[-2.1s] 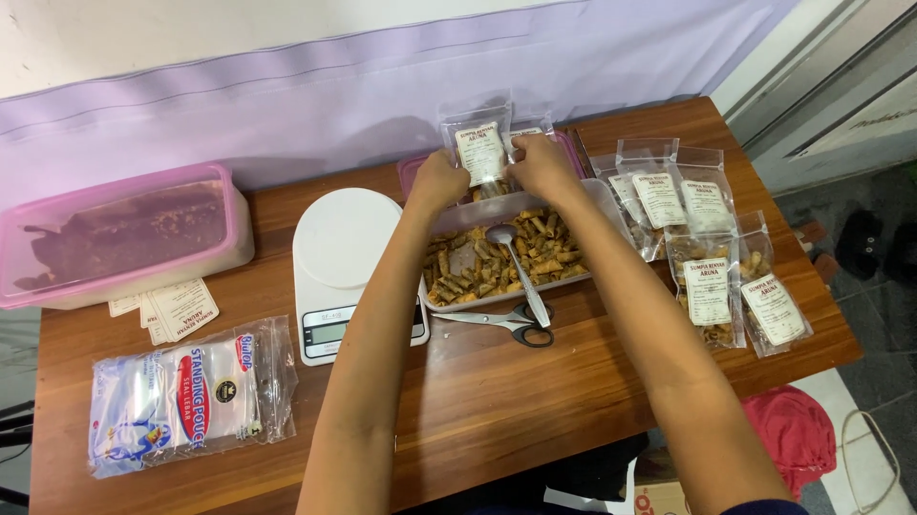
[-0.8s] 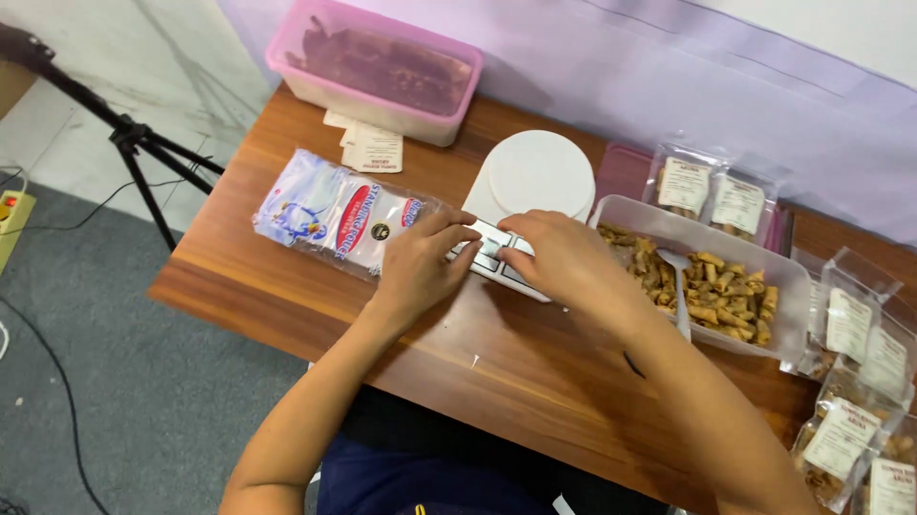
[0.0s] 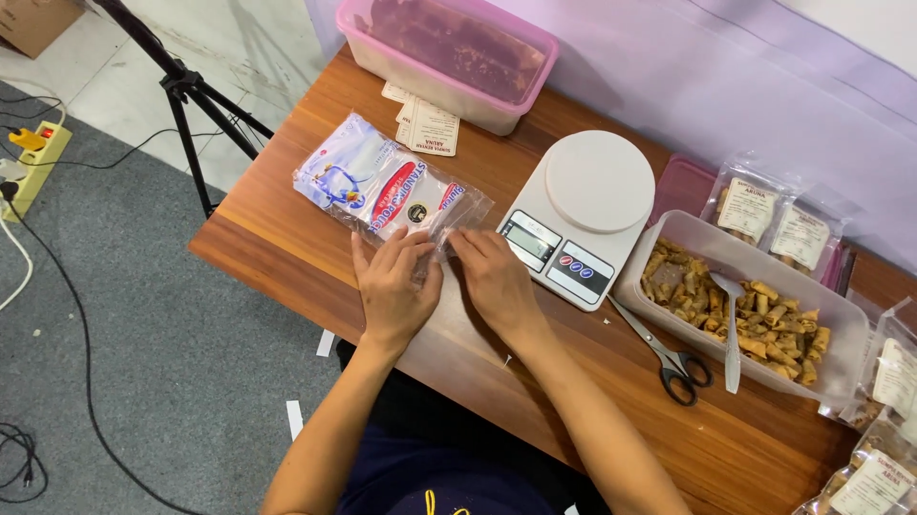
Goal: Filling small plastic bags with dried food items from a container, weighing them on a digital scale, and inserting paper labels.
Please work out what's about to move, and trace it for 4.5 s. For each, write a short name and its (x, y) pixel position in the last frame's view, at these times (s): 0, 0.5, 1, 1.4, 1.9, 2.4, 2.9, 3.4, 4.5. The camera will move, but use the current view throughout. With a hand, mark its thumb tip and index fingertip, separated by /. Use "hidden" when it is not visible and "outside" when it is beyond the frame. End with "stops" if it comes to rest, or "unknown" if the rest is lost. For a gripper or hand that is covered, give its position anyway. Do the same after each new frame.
printed pack of standing pouches: (391, 195) (386, 194) (385, 192) (385, 188) (387, 187) (388, 188) (388, 193) (391, 194) (409, 206)
left hand: (435, 259)/(434, 250) (419, 252)/(424, 248) (413, 249)/(416, 245) (413, 252)/(417, 246) (412, 253)/(414, 246) (414, 256)/(418, 252) (349, 243)/(330, 211) (349, 244)/(333, 211) (356, 194)/(314, 179)
right hand: (461, 250)/(448, 235) (413, 241)/(419, 239) (410, 242)/(413, 231) (411, 251)/(410, 238) (413, 250)/(417, 238) (397, 243)/(399, 228) (377, 240)/(389, 214) (380, 233)/(380, 219) (416, 242)/(424, 241)

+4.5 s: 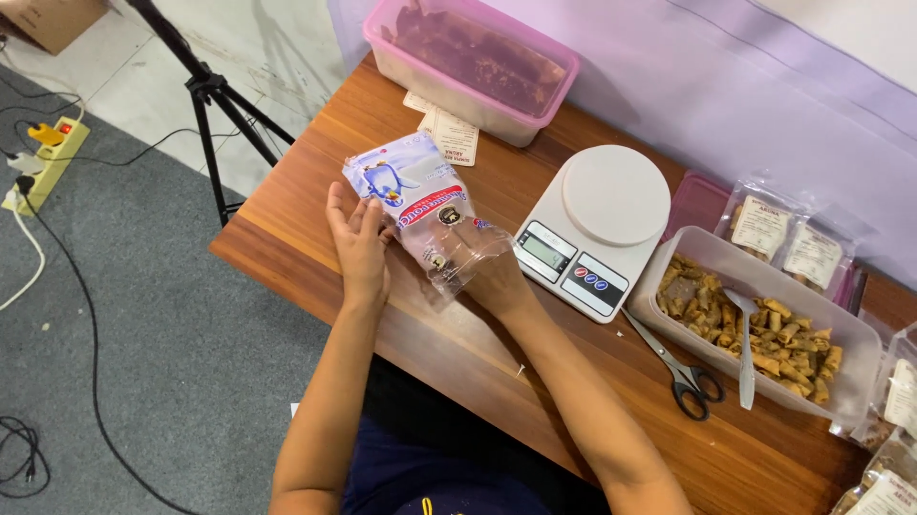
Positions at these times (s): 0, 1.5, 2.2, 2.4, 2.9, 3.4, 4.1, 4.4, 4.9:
printed pack of standing pouches: (427, 213) (427, 190) (412, 194) stops
clear unlabelled zip pouch: hidden (444, 231) (473, 277) (547, 310) (664, 187) (683, 195) (672, 210) (703, 208) (707, 214)
left hand: (376, 201)/(335, 185) (471, 285)/(476, 277) (448, 293)/(447, 297) (455, 288)/(445, 245) (598, 282)/(603, 261) (661, 230)/(668, 218) (648, 240)/(647, 229) (660, 248)/(595, 169) (689, 305)/(700, 270)
right hand: (436, 249)/(443, 248) (458, 246)/(460, 247) (507, 297)/(504, 301) (631, 289)/(618, 288) (728, 269)/(719, 244) (745, 279)/(731, 261) (702, 284)/(698, 278) (719, 287)/(717, 278) (700, 301)/(698, 264)

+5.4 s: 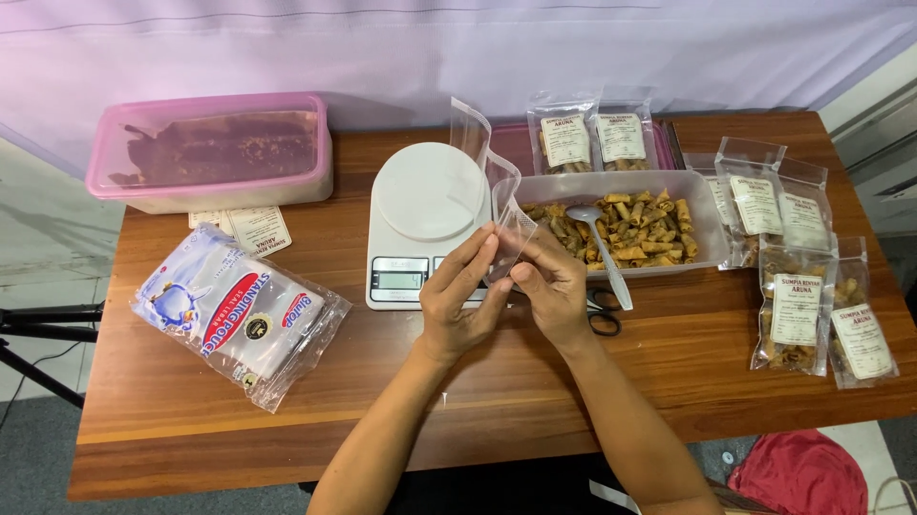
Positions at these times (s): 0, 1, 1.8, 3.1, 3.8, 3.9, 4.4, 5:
clear unlabelled zip pouch: (490, 190) (495, 193) (492, 197) (520, 229) (522, 222) (524, 222) (524, 220) (509, 199)
left hand: (512, 276)/(496, 238) (494, 273)/(494, 236) (486, 262)/(493, 254) (486, 260)/(492, 241) (495, 258)/(502, 240) (494, 258)/(500, 241) (491, 261)/(503, 252) (494, 254)/(506, 251)
right hand: (516, 264)/(503, 229) (514, 258)/(501, 227) (490, 268)/(501, 230) (490, 262)/(503, 258) (500, 250)/(507, 269) (499, 253)/(504, 269) (503, 263)/(509, 283) (513, 257)/(508, 276)

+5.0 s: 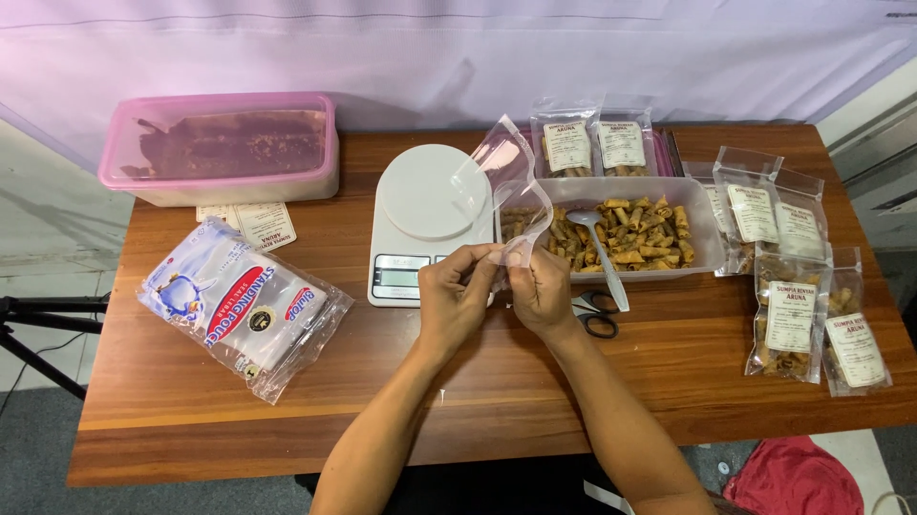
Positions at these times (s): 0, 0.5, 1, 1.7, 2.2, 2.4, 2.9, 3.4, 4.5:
clear unlabelled zip pouch: (512, 197) (509, 200) (492, 206) (462, 202) (466, 236) (486, 201) (463, 249) (448, 259) (441, 263)
left hand: (496, 250)/(507, 248) (491, 256)/(494, 255) (484, 257)/(488, 263) (482, 249)/(483, 250) (479, 266)/(479, 255) (510, 280)/(495, 241) (477, 291)/(497, 206) (506, 311)/(489, 207) (492, 286)/(491, 215)
right hand: (514, 254)/(509, 274) (494, 263)/(511, 283) (497, 260)/(507, 280) (497, 243)/(500, 243) (528, 237)/(513, 223) (538, 238)/(523, 222) (511, 259)/(503, 232) (501, 265)/(504, 243) (510, 261)/(502, 238)

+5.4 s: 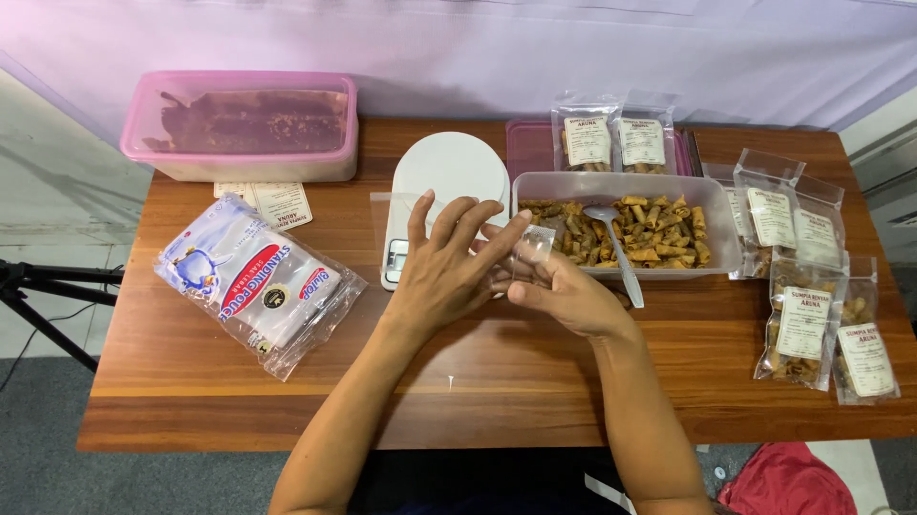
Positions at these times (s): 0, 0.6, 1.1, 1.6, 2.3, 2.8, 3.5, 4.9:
metal spoon: (618, 250) (618, 250) (618, 250) (618, 250) (618, 250) (624, 242) (645, 220) (604, 221)
left hand: (489, 264)/(525, 213) (500, 272)/(510, 223) (510, 280)/(510, 216) (508, 277)/(503, 207) (510, 259)/(503, 199) (514, 247)/(508, 184) (522, 254)/(514, 193) (519, 256)/(510, 199)
right hand: (500, 290)/(480, 238) (518, 303)/(501, 227) (521, 273)/(502, 235) (523, 268)/(514, 235) (583, 241)/(580, 217) (632, 280)/(624, 259) (705, 186)/(693, 178) (674, 197)/(664, 188)

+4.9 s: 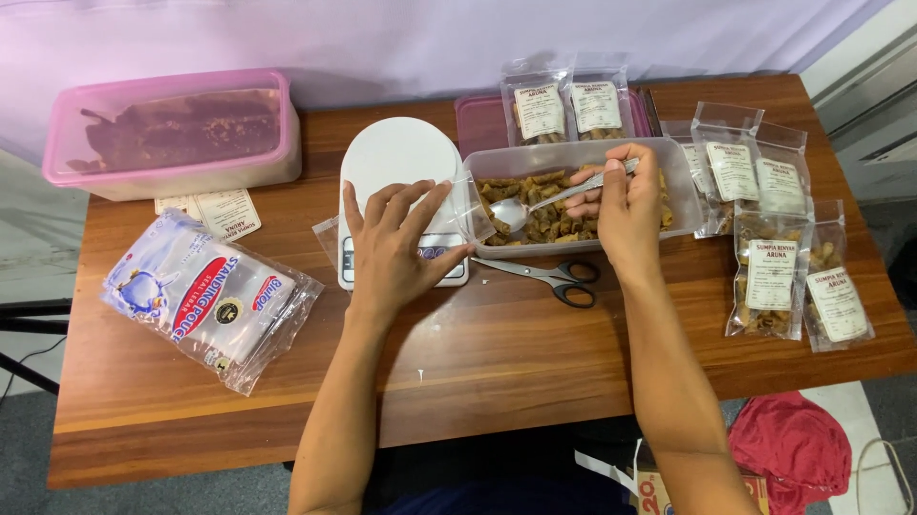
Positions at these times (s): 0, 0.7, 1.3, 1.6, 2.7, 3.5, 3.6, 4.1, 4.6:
clear unlabelled zip pouch: (405, 229) (400, 231) (397, 231) (397, 231) (398, 233) (436, 252) (433, 250) (409, 239) (396, 238)
metal spoon: (557, 196) (566, 185) (575, 183) (574, 182) (579, 178) (513, 220) (525, 211) (545, 198) (559, 175)
left hand: (470, 242)/(450, 185) (466, 242)/(443, 184) (463, 243)/(442, 186) (464, 242)/(442, 186) (466, 244)/(442, 186) (491, 264)/(468, 201) (490, 262)/(464, 196) (481, 255)/(451, 189) (462, 240)/(430, 183)
right hand: (622, 164)/(612, 155) (622, 162)/(615, 154) (652, 155)/(648, 144) (651, 155)/(649, 144) (655, 156)/(651, 145) (572, 193)/(567, 183) (584, 191)/(580, 181) (627, 176)/(627, 166) (612, 161)/(605, 156)

